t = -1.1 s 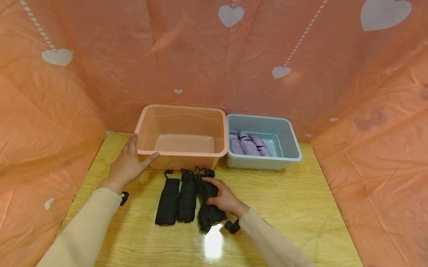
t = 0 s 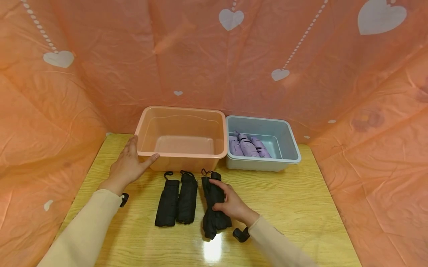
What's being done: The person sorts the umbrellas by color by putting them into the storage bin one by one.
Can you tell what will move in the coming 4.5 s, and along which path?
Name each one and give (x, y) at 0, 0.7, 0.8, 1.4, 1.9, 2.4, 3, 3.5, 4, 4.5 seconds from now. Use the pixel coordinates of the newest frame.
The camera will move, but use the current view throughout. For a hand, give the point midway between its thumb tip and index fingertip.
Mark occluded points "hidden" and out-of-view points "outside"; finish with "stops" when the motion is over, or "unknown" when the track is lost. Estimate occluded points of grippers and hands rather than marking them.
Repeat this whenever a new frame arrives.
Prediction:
black folded umbrella bundle: (215, 205) (222, 208) (224, 205) (216, 141) (196, 121) (184, 125) (178, 130) (175, 133) (175, 137) (175, 139)
right hand: (208, 194) (216, 195) (217, 192) (212, 128) (190, 109) (176, 113) (170, 120) (166, 123) (164, 130) (165, 136)

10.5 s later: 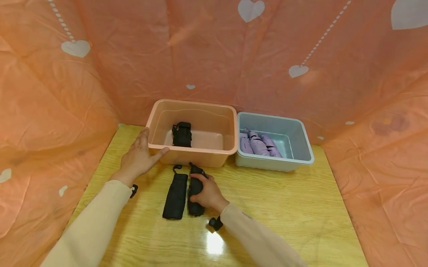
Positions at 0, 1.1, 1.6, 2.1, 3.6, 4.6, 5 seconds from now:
black folded umbrella: (197, 191) (210, 188) (218, 160) (213, 129) (200, 128) (197, 132) (196, 134)
right hand: (188, 187) (201, 185) (210, 155) (203, 122) (191, 124) (188, 128) (187, 132)

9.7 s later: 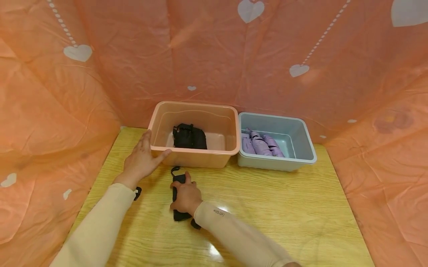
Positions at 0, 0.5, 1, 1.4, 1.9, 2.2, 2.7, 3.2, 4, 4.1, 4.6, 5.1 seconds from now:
black folded umbrella: (181, 197) (189, 196) (202, 200) (209, 186) (210, 160) (210, 140) (205, 126) (207, 130) (210, 137) (210, 138) stops
right hand: (167, 196) (178, 191) (190, 195) (198, 180) (200, 155) (200, 135) (195, 120) (197, 124) (198, 133) (199, 134) (199, 139) (197, 138)

